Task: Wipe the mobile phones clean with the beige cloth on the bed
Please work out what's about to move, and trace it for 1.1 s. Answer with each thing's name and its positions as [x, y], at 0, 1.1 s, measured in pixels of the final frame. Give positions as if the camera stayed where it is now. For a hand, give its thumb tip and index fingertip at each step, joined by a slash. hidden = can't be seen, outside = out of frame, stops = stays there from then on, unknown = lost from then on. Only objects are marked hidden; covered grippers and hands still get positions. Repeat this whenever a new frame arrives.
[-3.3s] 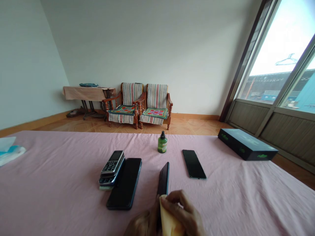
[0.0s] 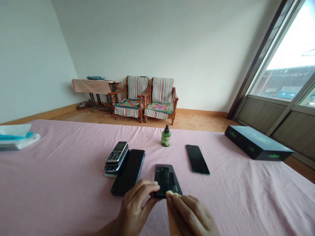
beige cloth: [172, 215] [167, 208]
left hand: [158, 194]/[160, 190] [159, 206]/[163, 206]
right hand: [173, 219]/[165, 204] [172, 216]/[163, 215]

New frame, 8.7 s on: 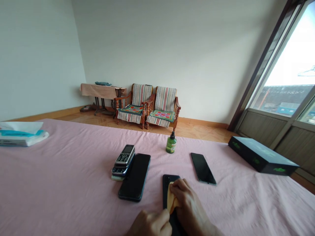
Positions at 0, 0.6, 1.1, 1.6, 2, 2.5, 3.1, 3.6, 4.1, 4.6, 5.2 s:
beige cloth: [172, 198] [165, 176] [164, 178] [164, 181] [163, 177] [165, 176] [167, 186] outside [180, 202] stops
dark blue smartphone: [171, 201] [173, 199] [173, 200] [173, 200] [172, 199] [173, 199] [173, 197] stops
left hand: [169, 227]/[163, 234] [165, 232]/[166, 218] [166, 232]/[166, 219] [167, 232]/[165, 219] [165, 232]/[164, 219] [166, 234]/[167, 219] [168, 235]/[169, 218] [161, 224]/[169, 193] [168, 232]/[170, 198] stops
right hand: [181, 201]/[168, 197] [172, 176]/[161, 175] [170, 180]/[161, 178] [170, 181]/[160, 178] [169, 175]/[162, 176] [171, 175]/[161, 175] [173, 187]/[162, 185] outside/[163, 229] [181, 198]/[171, 196] [181, 195]/[172, 193] [182, 195]/[173, 196]

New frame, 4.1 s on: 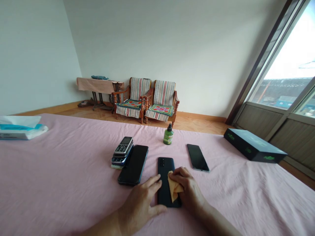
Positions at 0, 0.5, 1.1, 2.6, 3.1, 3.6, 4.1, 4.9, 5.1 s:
beige cloth: [174, 187] [175, 185] [175, 187] [162, 163] [165, 164] [161, 164] [169, 200] [175, 188] [172, 188]
dark blue smartphone: [168, 182] [168, 181] [167, 182] [167, 182] [168, 182] [168, 183] [166, 176] [165, 181] [162, 178]
left hand: [163, 211]/[165, 183] [162, 211]/[165, 183] [162, 210]/[165, 183] [159, 197]/[164, 183] [165, 209]/[163, 184] [162, 213]/[164, 184] [161, 207]/[163, 184] [160, 207]/[165, 185] [161, 200]/[165, 185]
right hand: [175, 183]/[166, 181] [176, 181]/[167, 179] [176, 181]/[168, 182] [169, 164]/[160, 161] [171, 162]/[161, 161] [168, 162]/[157, 160] [165, 199]/[158, 197] [181, 195]/[168, 181] [179, 198]/[164, 180]

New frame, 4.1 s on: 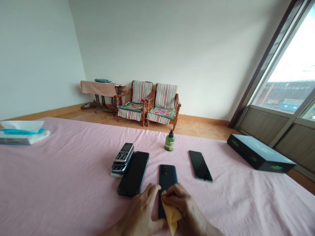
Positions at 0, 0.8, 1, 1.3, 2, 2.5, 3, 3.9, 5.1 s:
beige cloth: [171, 214] [178, 201] [175, 202] [180, 205] [206, 210] [220, 175] [220, 174] [212, 174] [209, 173]
dark blue smartphone: [168, 187] [167, 193] [164, 189] [160, 184] [165, 187] [197, 169] [203, 163] stops
left hand: [162, 221]/[165, 196] [161, 221]/[167, 196] [163, 213]/[167, 197] [160, 193]/[155, 186] [163, 191]/[157, 193] [194, 173]/[193, 174] [202, 167]/[200, 166] [199, 178]/[196, 162] [199, 180]/[200, 169]
right hand: [167, 213]/[160, 210] [184, 209]/[170, 194] [181, 213]/[166, 193] [186, 215]/[171, 196] [211, 216]/[196, 194] [224, 179]/[216, 168] [224, 178]/[217, 168] [216, 178]/[207, 168] [214, 178]/[205, 168]

